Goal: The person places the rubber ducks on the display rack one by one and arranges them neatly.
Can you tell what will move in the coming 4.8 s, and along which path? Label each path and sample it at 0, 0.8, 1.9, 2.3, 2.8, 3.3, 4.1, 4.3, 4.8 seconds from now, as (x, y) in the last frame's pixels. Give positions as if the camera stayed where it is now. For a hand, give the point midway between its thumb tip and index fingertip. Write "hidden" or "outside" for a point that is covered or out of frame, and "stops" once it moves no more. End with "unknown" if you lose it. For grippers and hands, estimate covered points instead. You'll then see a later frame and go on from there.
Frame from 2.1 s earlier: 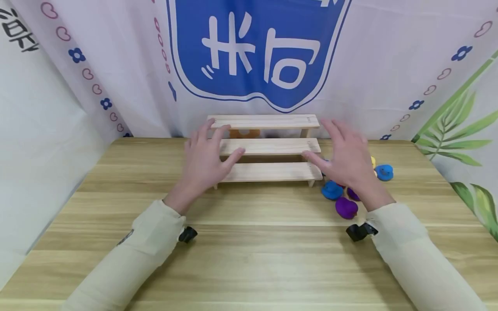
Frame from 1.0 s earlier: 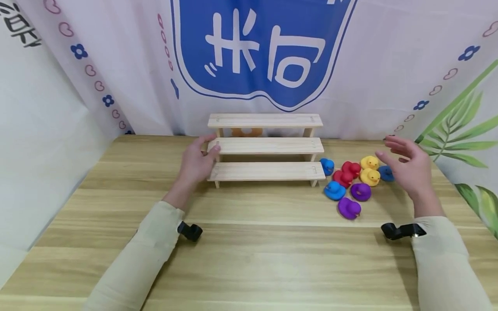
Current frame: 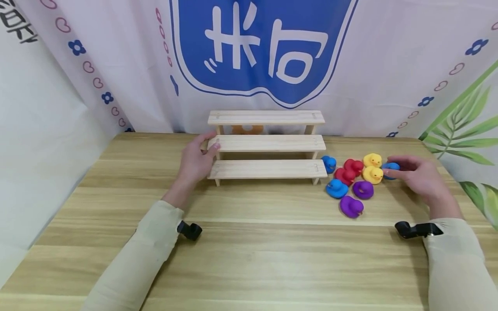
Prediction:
blue rubber duck: (391, 170) (391, 168) (391, 156) (382, 150) (367, 145) (346, 145) (308, 147) (295, 146) (275, 141)
right hand: (377, 163) (376, 165) (377, 154) (369, 147) (356, 143) (335, 143) (299, 146) (286, 147) (264, 142)

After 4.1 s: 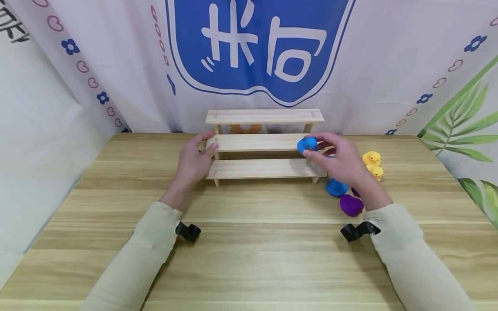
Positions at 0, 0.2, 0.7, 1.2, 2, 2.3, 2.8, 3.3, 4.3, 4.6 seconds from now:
blue rubber duck: (307, 146) (295, 145) (274, 140) (254, 133) (237, 117) (236, 113) stops
right hand: (298, 145) (285, 146) (263, 141) (243, 135) (227, 118) (225, 113) (223, 112) (225, 110) (267, 121) (284, 128)

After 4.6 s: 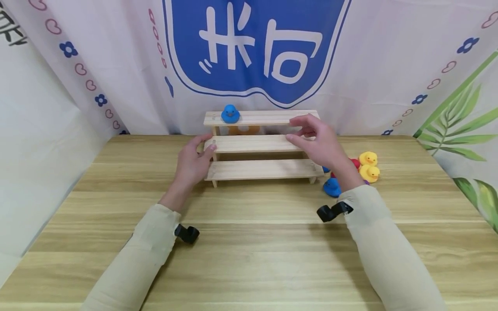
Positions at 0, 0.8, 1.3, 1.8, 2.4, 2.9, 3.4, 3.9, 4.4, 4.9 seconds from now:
yellow rubber duck: (368, 159) (368, 159) (368, 159) (368, 159) (368, 159) (370, 159) (369, 157) (368, 152) (359, 144) (348, 136)
right hand: (281, 129) (308, 131) (328, 134) (343, 142) (359, 147) (359, 154) (360, 153) (357, 149) (350, 141) (339, 132)

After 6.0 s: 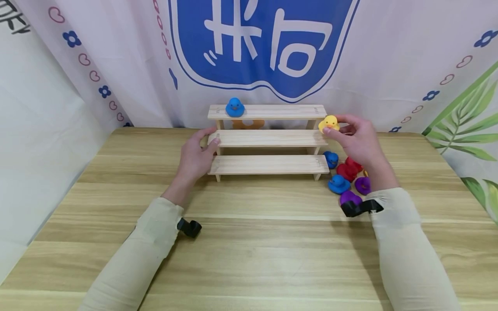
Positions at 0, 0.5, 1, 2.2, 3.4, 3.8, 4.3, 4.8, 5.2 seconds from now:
yellow rubber duck: (329, 125) (328, 121) (311, 121) (277, 107) stops
right hand: (319, 122) (318, 118) (302, 119) (269, 105) (291, 114) (297, 119) (314, 117) (332, 121) (346, 128)

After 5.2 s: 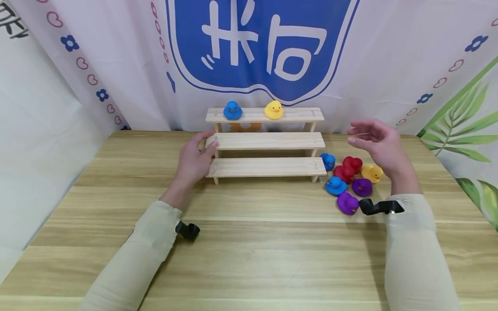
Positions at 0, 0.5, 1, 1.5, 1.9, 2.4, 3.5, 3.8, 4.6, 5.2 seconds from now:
yellow rubber duck: (372, 173) (372, 173) (372, 173) (372, 172) (374, 167) (374, 156) (351, 132) (344, 130) (332, 121) (319, 115)
right hand: (342, 130) (360, 148) (363, 166) (362, 172) (364, 166) (364, 153) (342, 130) (336, 128) (324, 117) (311, 112)

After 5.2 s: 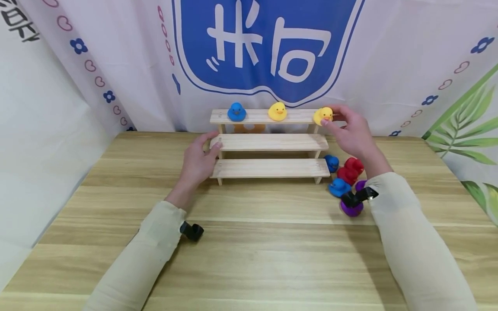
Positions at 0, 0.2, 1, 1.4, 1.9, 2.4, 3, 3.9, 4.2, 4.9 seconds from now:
yellow rubber duck: (323, 117) (318, 115) (313, 112) stops
right hand: (315, 114) (311, 113) (306, 110) (310, 112) (321, 121) (328, 131) (336, 147) (348, 164) (346, 165) (346, 159)

